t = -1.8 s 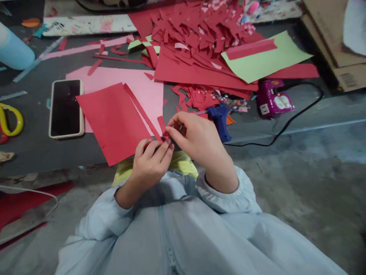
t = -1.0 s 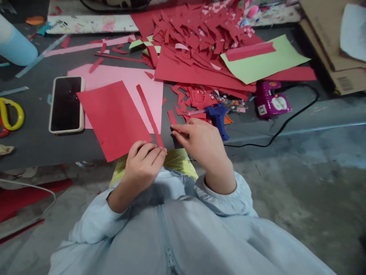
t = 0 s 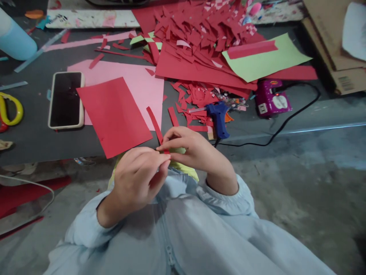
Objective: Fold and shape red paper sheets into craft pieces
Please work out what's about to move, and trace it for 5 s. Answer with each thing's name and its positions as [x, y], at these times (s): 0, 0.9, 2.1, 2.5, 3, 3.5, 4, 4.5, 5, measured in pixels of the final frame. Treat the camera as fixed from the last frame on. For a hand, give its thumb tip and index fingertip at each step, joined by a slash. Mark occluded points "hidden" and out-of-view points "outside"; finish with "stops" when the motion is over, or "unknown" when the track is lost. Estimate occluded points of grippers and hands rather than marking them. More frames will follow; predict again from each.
left hand: [164, 164]/[169, 161] [156, 142]/[157, 131] [146, 139]/[149, 123] [148, 139]/[151, 124] [150, 138]/[155, 123] [149, 137]/[155, 124] [148, 142]/[159, 130] [149, 143]/[159, 127] [153, 144]/[162, 131]
right hand: [165, 152]/[157, 153] [167, 140]/[171, 151] [158, 129]/[159, 128] [158, 126]/[158, 125] [158, 126]/[158, 125] [159, 132]/[160, 128] [165, 143]/[165, 142] [166, 147]/[163, 145] [174, 151]/[165, 145]

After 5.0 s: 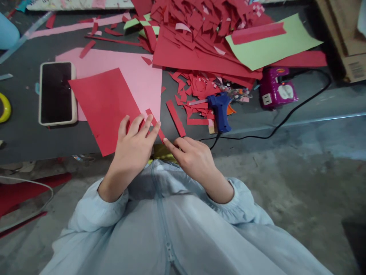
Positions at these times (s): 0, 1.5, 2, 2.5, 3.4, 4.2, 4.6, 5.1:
long red paper strip: [157, 126] [166, 134] [167, 134] [176, 139] [200, 156] [178, 116] [164, 110] [164, 110]
left hand: [151, 139]/[160, 125] [162, 140]/[159, 123] [163, 143]/[160, 123] [167, 141]/[167, 127] [169, 133]/[169, 126] [128, 141]/[129, 131] [105, 148]/[102, 134] [107, 155]/[107, 148]
right hand: [173, 146]/[163, 141] [176, 148]/[164, 143] [182, 149]/[174, 143] [179, 143]/[173, 134] [179, 146]/[183, 153] [173, 122]/[180, 117] [175, 120]/[177, 116] [175, 109]/[177, 108]

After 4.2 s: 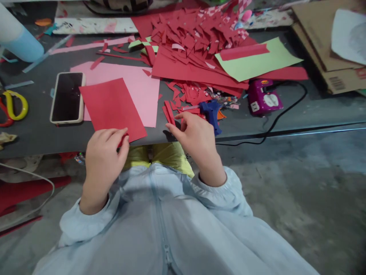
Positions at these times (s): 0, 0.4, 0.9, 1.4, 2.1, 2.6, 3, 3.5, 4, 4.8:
red paper sheet: [113, 111] [112, 114] [112, 115] [111, 115] [132, 128] [126, 123] [127, 121] [126, 118] [119, 120] [117, 122]
long red paper strip: [167, 115] [156, 109] [156, 109] [156, 109] [156, 109] [164, 106] [162, 105] [162, 95] [133, 71] [135, 81]
short folded red paper strip: [170, 114] [170, 114] [170, 114] [170, 114] [170, 114] [168, 104] [164, 102] [165, 93] [135, 66] [135, 72]
left hand: [126, 139]/[128, 131] [105, 144]/[104, 132] [107, 152]/[108, 146] [106, 150]/[109, 149] [102, 156]/[107, 156] [97, 151]/[101, 148] [98, 149]/[103, 146] [99, 145]/[103, 142] [96, 146]/[101, 144] [86, 150]/[91, 148]
right hand: [168, 125]/[175, 120] [171, 123]/[173, 120] [171, 113]/[173, 113] [157, 131]/[152, 125] [159, 125]/[150, 123] [171, 115]/[177, 113] [172, 114]/[174, 116] [176, 102]/[175, 105] [149, 73]/[149, 76] [144, 121]/[140, 123]

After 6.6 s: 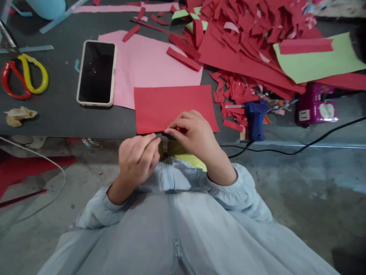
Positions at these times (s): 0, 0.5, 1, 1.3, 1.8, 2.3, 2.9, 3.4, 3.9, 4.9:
left hand: [155, 149]/[160, 139] [157, 149]/[159, 132] [153, 149]/[157, 131] [150, 152]/[154, 133] [152, 151]/[154, 133] [154, 152]/[157, 133] [153, 153]/[153, 134] [153, 152]/[153, 130] [151, 154]/[151, 137] [149, 150]/[149, 134]
right hand: [165, 129]/[167, 132] [164, 128]/[170, 131] [165, 128]/[170, 131] [164, 128]/[169, 131] [157, 128]/[165, 132] [158, 128]/[164, 131] [154, 127]/[157, 129] [153, 125]/[156, 129] [148, 125]/[150, 130] [147, 125]/[148, 130]

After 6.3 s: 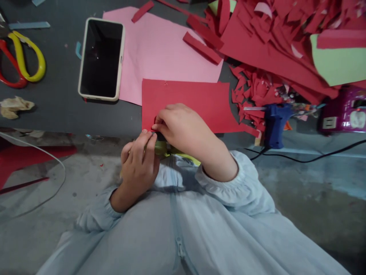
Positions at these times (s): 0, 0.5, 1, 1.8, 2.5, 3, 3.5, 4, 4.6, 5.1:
right hand: [157, 122]/[159, 126] [157, 122]/[159, 127] [152, 123]/[154, 129] [153, 124]/[151, 130] [154, 123]/[158, 129] [169, 125]/[172, 129] [169, 123]/[172, 128] [169, 124]/[172, 128] [183, 126]/[185, 130] [190, 124]/[191, 129]

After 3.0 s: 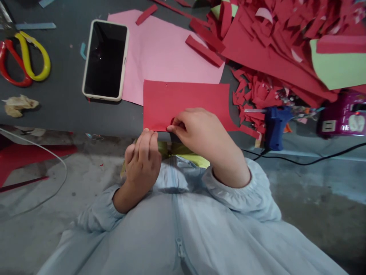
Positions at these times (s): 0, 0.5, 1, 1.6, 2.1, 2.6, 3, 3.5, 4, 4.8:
left hand: [155, 150]/[159, 132] [154, 149]/[158, 131] [155, 149]/[165, 134] [159, 149]/[167, 133] [160, 149]/[164, 132] [161, 150]/[172, 131] [159, 148]/[184, 131] [163, 152]/[154, 130] [162, 149]/[151, 128] [160, 148]/[177, 128]
right hand: [170, 125]/[174, 129] [171, 124]/[173, 129] [171, 124]/[173, 129] [184, 127]/[186, 131] [192, 125]/[192, 130] [191, 124]/[193, 129] [190, 124]/[193, 129] stops

